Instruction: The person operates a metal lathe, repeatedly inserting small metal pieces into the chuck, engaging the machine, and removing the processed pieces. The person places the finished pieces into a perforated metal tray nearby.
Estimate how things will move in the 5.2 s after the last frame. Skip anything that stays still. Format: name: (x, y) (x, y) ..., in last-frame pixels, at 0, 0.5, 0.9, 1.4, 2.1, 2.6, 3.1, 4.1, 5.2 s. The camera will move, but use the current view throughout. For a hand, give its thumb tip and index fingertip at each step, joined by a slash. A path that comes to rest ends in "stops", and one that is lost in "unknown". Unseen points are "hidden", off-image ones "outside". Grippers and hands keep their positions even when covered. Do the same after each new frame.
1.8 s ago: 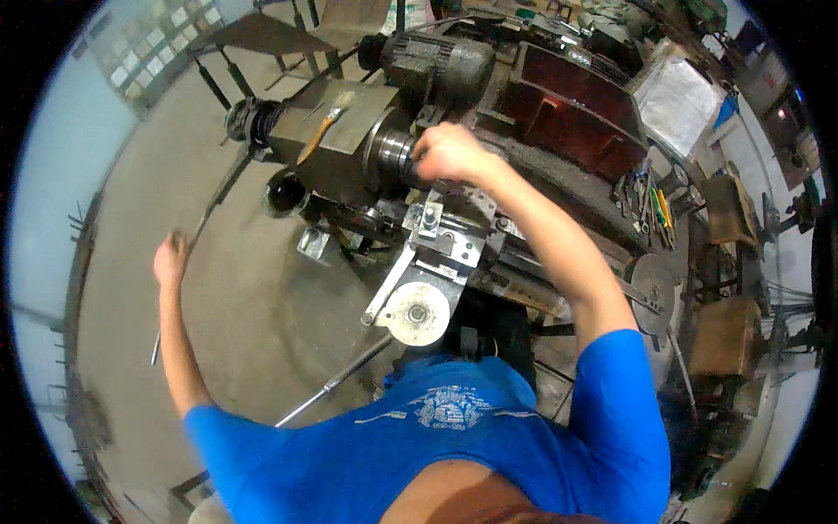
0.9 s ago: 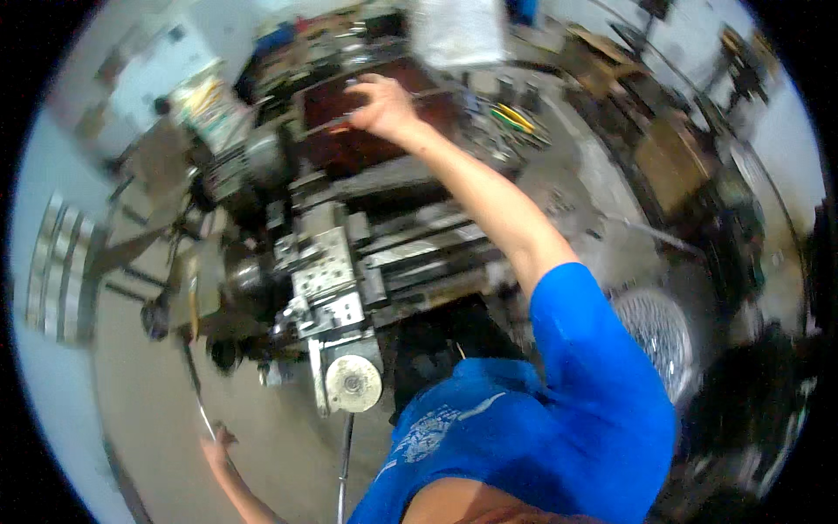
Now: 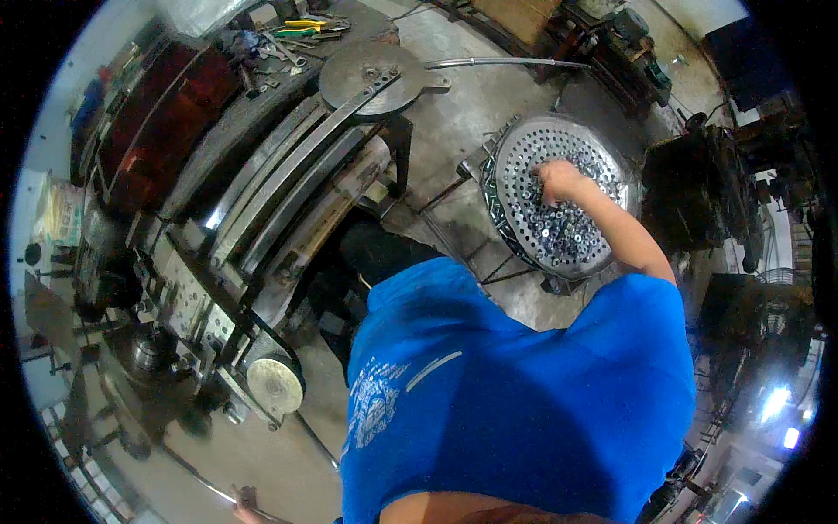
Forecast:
long steel chuck lever: (216, 490) (222, 495) (221, 495) (229, 510) (229, 510) (229, 510) (262, 515) (230, 519) (226, 521)
steel feed lever with gray disc: (498, 60) (498, 60) (498, 60) (498, 60) (498, 60) (498, 60) hidden hidden (456, 61)
steel lathe tool carriage: (190, 304) (190, 304) (190, 304) (190, 304) (190, 304) (190, 304) (190, 304) (190, 304) (221, 274)
small metal piece: hidden hidden (529, 180) (367, 183) (194, 346) (168, 384) (160, 334) (158, 329) (155, 340)
left hand: (234, 489)/(237, 480) (238, 503)/(238, 487) (246, 506)/(247, 493) (196, 436)/(182, 426) (190, 339)/(186, 306) (165, 389)/(161, 361) (273, 518)/(270, 518) outside (262, 438)/(253, 438)
right hand: (548, 194)/(542, 178) (541, 194)/(536, 184) (538, 199)/(530, 184) (417, 214)/(381, 188) (247, 328)/(210, 339) (193, 361)/(177, 372) (168, 319)/(165, 327) (167, 321)/(162, 317) (461, 63)/(448, 43)

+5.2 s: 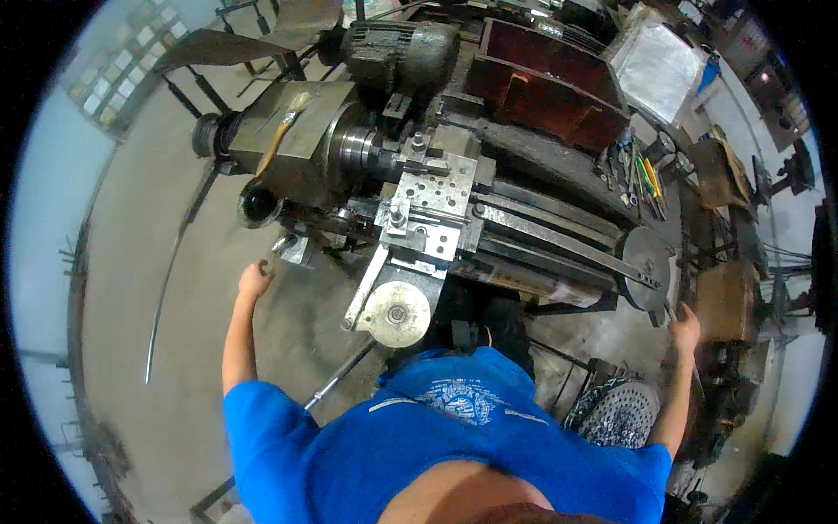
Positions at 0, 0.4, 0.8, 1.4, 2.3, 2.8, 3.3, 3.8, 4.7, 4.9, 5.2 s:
long steel chuck lever: (177, 255) (177, 255) (177, 255) (177, 255) (177, 255) (177, 255) (177, 255) (172, 270) (205, 249) (198, 247) (205, 234)
steel feed lever with white disc: (334, 380) (334, 380) (342, 365) (341, 365) (333, 380) stops
steel feed lever with gray disc: (674, 318) (678, 331) (655, 356) (651, 351) (678, 332) (684, 353) stops
steel lathe tool carriage: (435, 194) (410, 191) (418, 190) (411, 191) (426, 196) (433, 196) stops
left hand: (273, 276)/(266, 265) (324, 355)/(323, 341) (348, 368)/(346, 364) (345, 368)/(344, 367) (291, 285)/(284, 279) (297, 238)/(291, 248) (290, 248)/(281, 247) (170, 286)/(162, 296) (212, 270)/(207, 272) (208, 274)/(208, 271) (215, 254)/(215, 251)
right hand: (673, 322)/(683, 303) (677, 346)/(686, 341) (648, 379)/(659, 373) (640, 383)/(652, 379) (679, 347)/(691, 342) (655, 350)/(664, 345) (609, 206)/(606, 181) (382, 164)/(384, 151) (601, 147)/(604, 115) (676, 293)/(684, 274) (627, 423)/(628, 421)

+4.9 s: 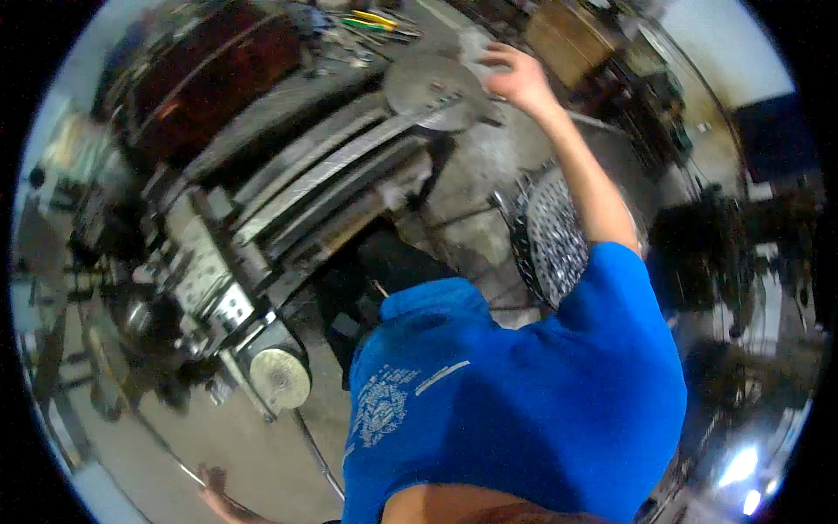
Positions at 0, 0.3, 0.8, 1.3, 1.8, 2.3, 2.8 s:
long steel chuck lever: (177, 461) (168, 450) (171, 454) (190, 503) stops
small metal piece: hidden hidden (565, 197) (229, 273) (219, 284) (191, 321) (158, 274)
left hand: (202, 465)/(202, 462) (189, 450)/(189, 447) (197, 465)/(186, 465) (217, 289)/(242, 269) (225, 290)/(230, 295) (188, 314)/(206, 325) (185, 482)/(177, 473)
right hand: (492, 84)/(482, 60) (580, 219)/(579, 215) (562, 215)/(557, 201) (274, 306)/(235, 290) (267, 313)/(238, 304) (227, 324)/(202, 329) (173, 271)/(168, 267)

